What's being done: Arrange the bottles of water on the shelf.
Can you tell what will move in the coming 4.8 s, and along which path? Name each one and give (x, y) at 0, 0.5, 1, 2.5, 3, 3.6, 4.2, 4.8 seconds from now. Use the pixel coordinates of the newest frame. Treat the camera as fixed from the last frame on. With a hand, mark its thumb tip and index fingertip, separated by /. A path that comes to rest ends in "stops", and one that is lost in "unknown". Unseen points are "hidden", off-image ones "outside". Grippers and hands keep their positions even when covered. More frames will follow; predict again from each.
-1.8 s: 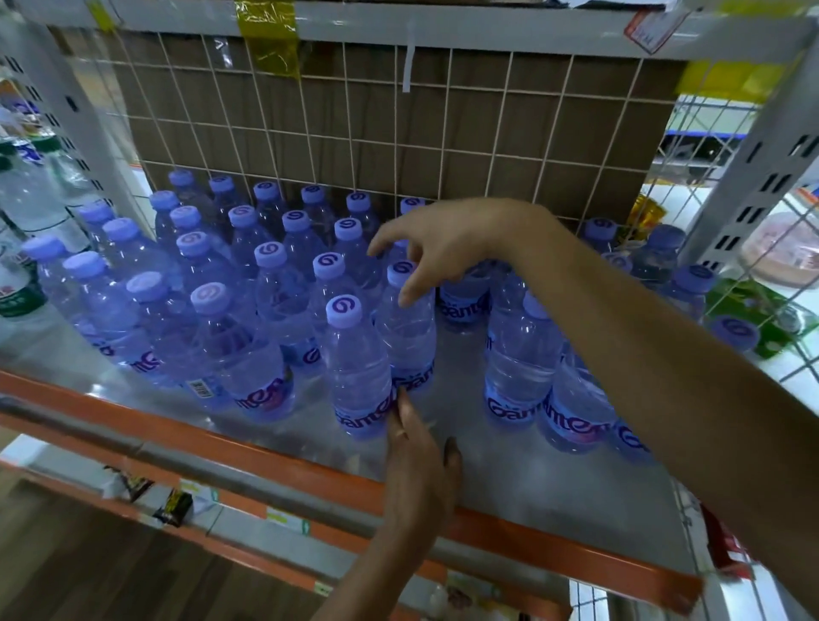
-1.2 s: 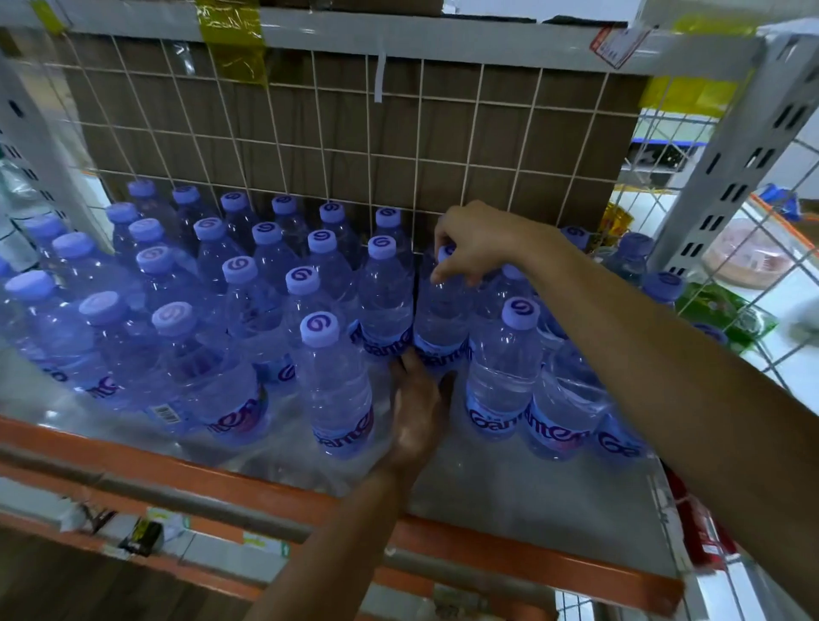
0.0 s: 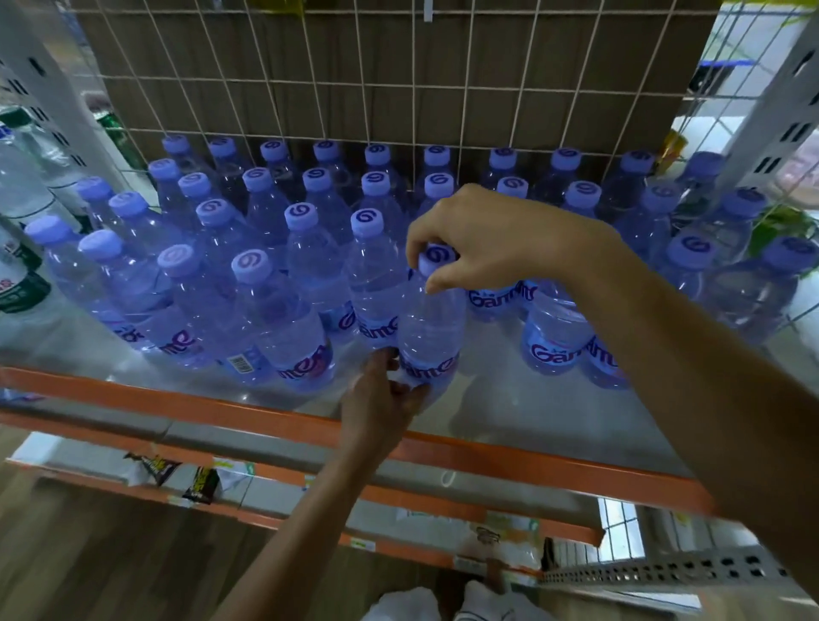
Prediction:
Ganten water bottle: (435, 211) (435, 211) (435, 211) (404, 302) (345, 348) stops
Ganten water bottle: (431, 330) (499, 297) stops
Ganten water bottle: (381, 209) (381, 209) (381, 209) (381, 209) (381, 209) (381, 209) (381, 209) (391, 235)
Ganten water bottle: (435, 169) (435, 169) (435, 169) (435, 169) (435, 169) (431, 210) (433, 205) (416, 164)
left hand: (431, 385)/(403, 354) (492, 353)/(475, 331) (462, 322)/(415, 285) (411, 364)/(394, 365) (396, 399)/(411, 396) (453, 293)/(427, 270) (449, 295)/(432, 277) (441, 322)/(392, 309)
right hand: (418, 288)/(409, 267) (503, 255)/(489, 234) (465, 142)/(460, 126) (390, 278)/(367, 263) (323, 322)/(300, 300) (425, 186)/(418, 162) (430, 184)/(422, 160) (381, 210)/(385, 186)

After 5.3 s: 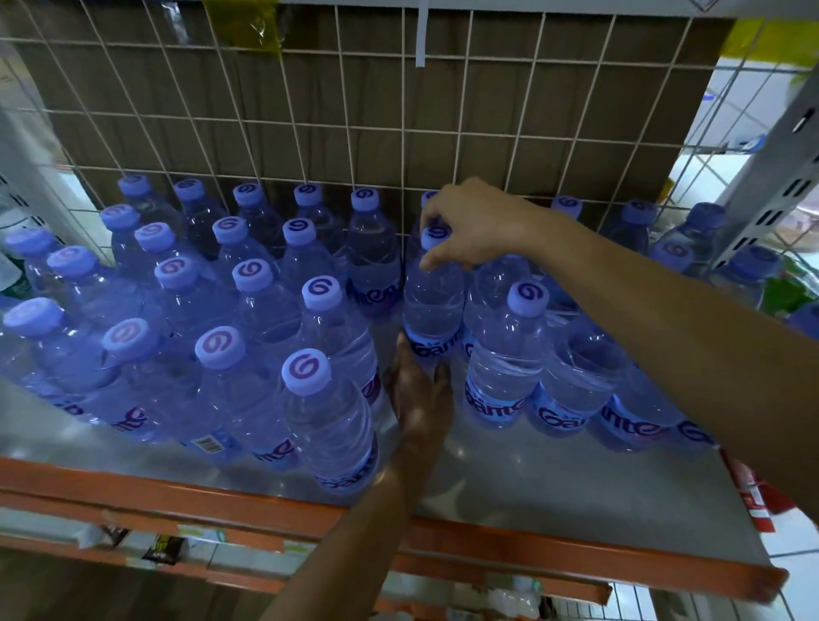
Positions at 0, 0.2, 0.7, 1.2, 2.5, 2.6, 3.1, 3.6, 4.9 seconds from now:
Ganten water bottle: (330, 429) (330, 429) (330, 429) (332, 419) (368, 377) (365, 368) (364, 330) (368, 296) (337, 257)
Ganten water bottle: (340, 337) (340, 337) (340, 337) (393, 358) (435, 354) stops
Ganten water bottle: (434, 297) (433, 299) (419, 270) stops
Ganten water bottle: (372, 253) (372, 253) (372, 253) (372, 253) (359, 251) (363, 247) (363, 237) hidden (326, 226)
left hand: (442, 357)/(407, 325) (433, 354)/(403, 326) (449, 455)/(448, 415) (359, 477)/(316, 493) (391, 426)/(334, 373) (391, 420)/(333, 370) (386, 378)/(347, 350) (388, 344)/(353, 336) (289, 472)/(264, 428)
right hand: (416, 267)/(426, 241) (412, 267)/(432, 242) (329, 291)/(312, 246) (365, 321)/(372, 287) (354, 227)/(361, 198) (359, 224)/(372, 196) (365, 228)/(377, 196) (343, 249)/(347, 238) (231, 376)/(243, 337)

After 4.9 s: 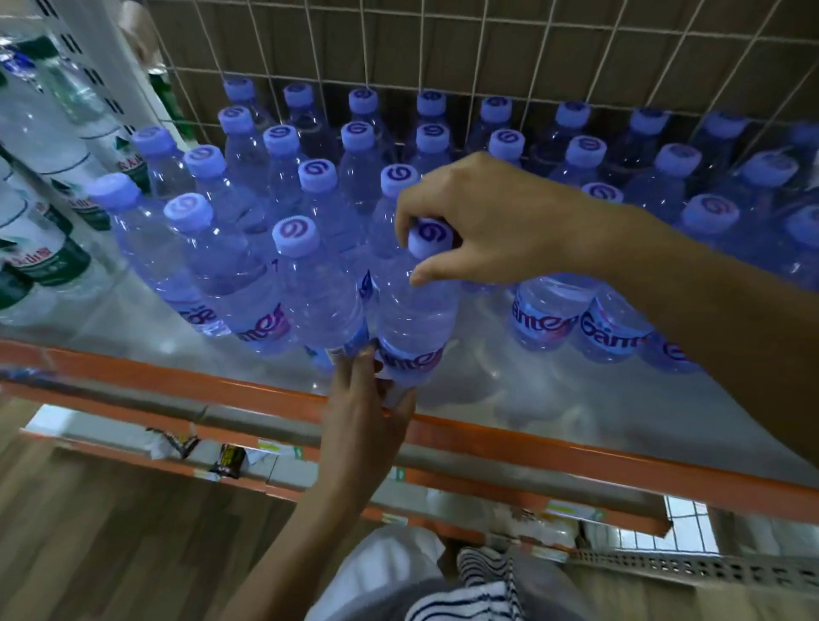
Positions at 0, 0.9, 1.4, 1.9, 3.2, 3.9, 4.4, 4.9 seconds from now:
Ganten water bottle: (490, 128) (490, 128) (487, 127) (461, 115) stops
Ganten water bottle: (416, 314) (474, 244) stops
Ganten water bottle: (431, 156) (431, 156) (437, 191) (435, 188) (427, 207) (427, 207) (427, 207) (421, 203)
Ganten water bottle: (430, 118) (430, 118) (430, 118) (430, 118) (430, 118) (423, 143) stops
Ganten water bottle: (362, 173) (362, 173) (362, 173) (362, 173) (369, 199) stops
left hand: (414, 387)/(384, 346) (471, 245)/(460, 227) (447, 159)/(427, 131) (448, 155)/(442, 131) (374, 146)/(392, 141) (379, 144)/(395, 148) (379, 149)/(395, 142) (379, 170)/(374, 133)
right hand: (400, 280)/(406, 242) (479, 130)/(481, 102) (503, 113)/(479, 85) (471, 125)/(454, 98) (396, 171)/(398, 148) (422, 132)/(424, 117) (410, 100)/(410, 80) (408, 157)/(425, 148)

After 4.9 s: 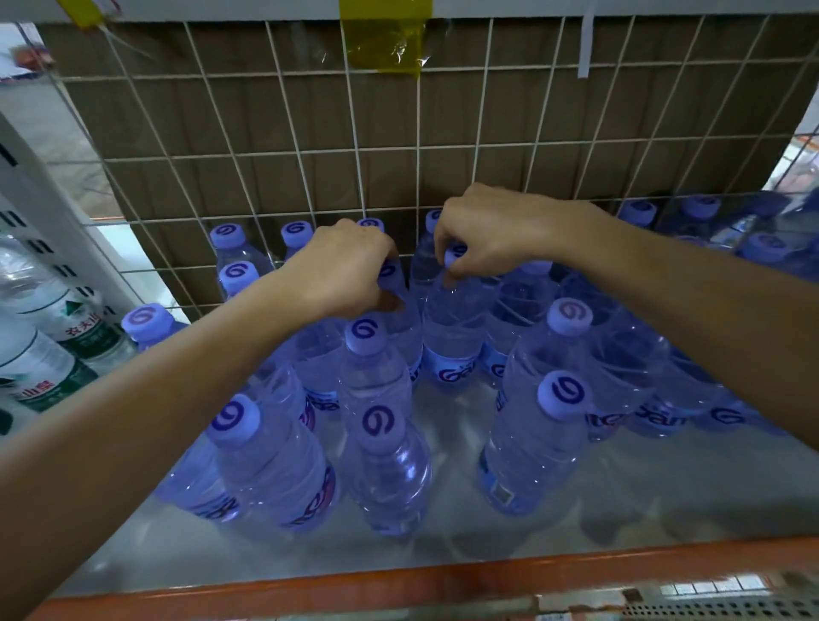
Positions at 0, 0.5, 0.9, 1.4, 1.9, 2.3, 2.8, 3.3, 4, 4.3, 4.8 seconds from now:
Ganten water bottle: (531, 448) (531, 448) (513, 437) (469, 388) stops
Ganten water bottle: (453, 323) (439, 309) stops
Ganten water bottle: (398, 323) (400, 325) (398, 327) (399, 324) (396, 319) (393, 315) (393, 315) (393, 315) (384, 320) (384, 316) (381, 313)
Ganten water bottle: (371, 232) (371, 232) (371, 232) (371, 232) (371, 232) (371, 232) (371, 232) (367, 267) (355, 254) stops
Ganten water bottle: (298, 243) (298, 243) (298, 243) (298, 243) (298, 243) (298, 243) (309, 269) (307, 271) (311, 270) (312, 271) (295, 252)
left hand: (410, 302)/(392, 263) (421, 288)/(396, 261) (416, 289)/(401, 256) (413, 284)/(399, 248) (412, 287)/(400, 246) (373, 195)/(372, 177) (311, 263)/(312, 233) (317, 244)/(327, 222) (328, 251)/(325, 226) (327, 254)/(323, 229) (321, 243)/(328, 243)
right hand: (437, 284)/(450, 271) (464, 334)/(446, 289) (516, 421)/(506, 396) (510, 346)/(479, 366) (476, 348)/(447, 340) (440, 302)/(414, 268) (370, 232)/(336, 211) (373, 244)/(372, 238) (364, 301)/(354, 277) (357, 277)/(382, 268) (344, 284)/(368, 260)

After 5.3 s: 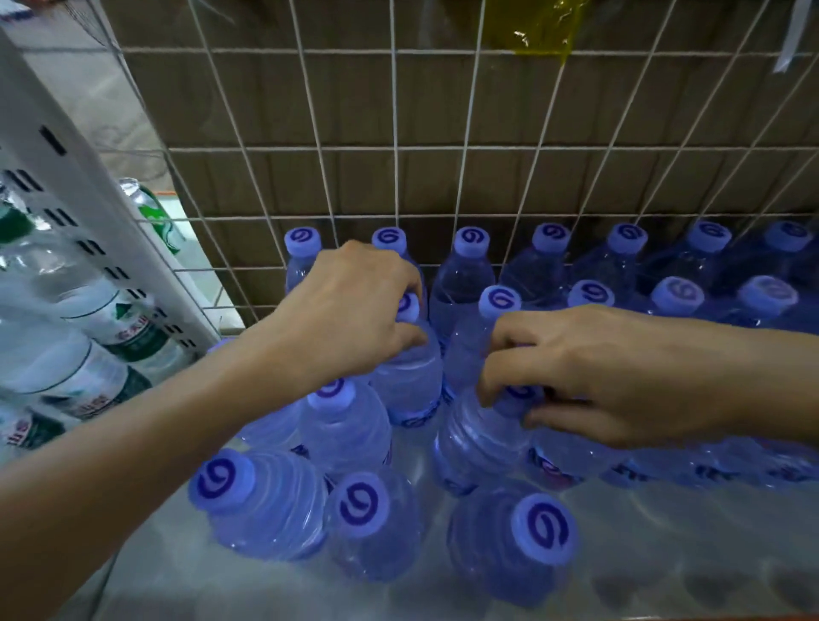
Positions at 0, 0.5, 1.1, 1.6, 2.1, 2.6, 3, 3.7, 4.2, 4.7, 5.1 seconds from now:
Ganten water bottle: (409, 365) (408, 364) (367, 372) stops
Ganten water bottle: (480, 438) (488, 443) (489, 442) (457, 490) stops
Ganten water bottle: (374, 522) (374, 522) (374, 522) (401, 495) (422, 462) (421, 467) (421, 467) (421, 467) (421, 467) (417, 440) (419, 438)
Ganten water bottle: (346, 431) (346, 431) (346, 431) (346, 431) (346, 431) (346, 431) (345, 429) (262, 417) (255, 419) stops
Ganten water bottle: (262, 416) (262, 416) (262, 416) (262, 416) (262, 416) (262, 416) (213, 427) (152, 457) (121, 442) stops
left hand: (437, 323)/(420, 294) (432, 333)/(433, 294) (441, 493)/(451, 420) (435, 502)/(426, 430) (477, 459)/(451, 367) (315, 376)/(284, 315) (233, 352)/(253, 333) (195, 366)/(230, 360) (295, 388)/(328, 334) (410, 457)/(384, 403) (413, 447)/(387, 394)
right hand: (508, 423)/(476, 407) (499, 427)/(484, 416) (505, 409)/(491, 387) (545, 536)/(494, 476) outside/(496, 512) (383, 441)/(364, 360) (304, 419)/(285, 377) (220, 410)/(199, 364) (374, 456)/(379, 363) (401, 407)/(390, 369) (401, 406)/(390, 358)

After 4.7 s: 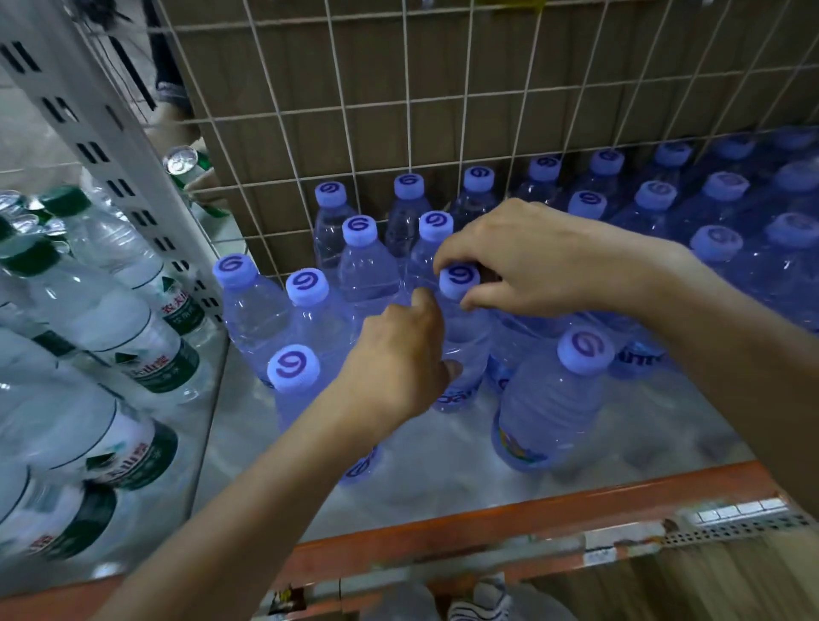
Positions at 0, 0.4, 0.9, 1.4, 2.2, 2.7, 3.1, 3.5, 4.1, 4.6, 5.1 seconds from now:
Ganten water bottle: (548, 403) (548, 403) (548, 403) (548, 403) (548, 403) (548, 403) (548, 403) (548, 403) (548, 403) (551, 400) (449, 420)
Ganten water bottle: (322, 327) (322, 327) (322, 327) (322, 327) (322, 327) (334, 341) (368, 351) (382, 356) stops
Ganten water bottle: (314, 410) (314, 410) (314, 410) (314, 410) (314, 410) (314, 410) (314, 410) (314, 410) (314, 410) (326, 421) (325, 422)
Ganten water bottle: (333, 230) (333, 230) (333, 230) (341, 233) (347, 237) (347, 221) stops
Ganten water bottle: (369, 275) (369, 275) (369, 275) (361, 278) (360, 281) (362, 258) stops
left hand: (458, 349)/(429, 310) (459, 342)/(430, 303) (349, 195)/(330, 163) (346, 201)/(350, 181) (351, 201)/(347, 183) (352, 305)/(345, 278) (387, 306)/(391, 276) (401, 305)/(419, 274) (307, 329)/(336, 321) (372, 477)/(325, 406) (269, 374)/(246, 357)
right hand: (450, 296)/(434, 272) (450, 295)/(433, 263) (444, 219)/(432, 193) (355, 269)/(338, 229) (352, 267)/(351, 230) (403, 303)/(389, 264) (422, 298)/(404, 268) (433, 303)/(409, 260) (508, 301)/(525, 238) (497, 449)/(544, 392) (400, 482)/(436, 409)

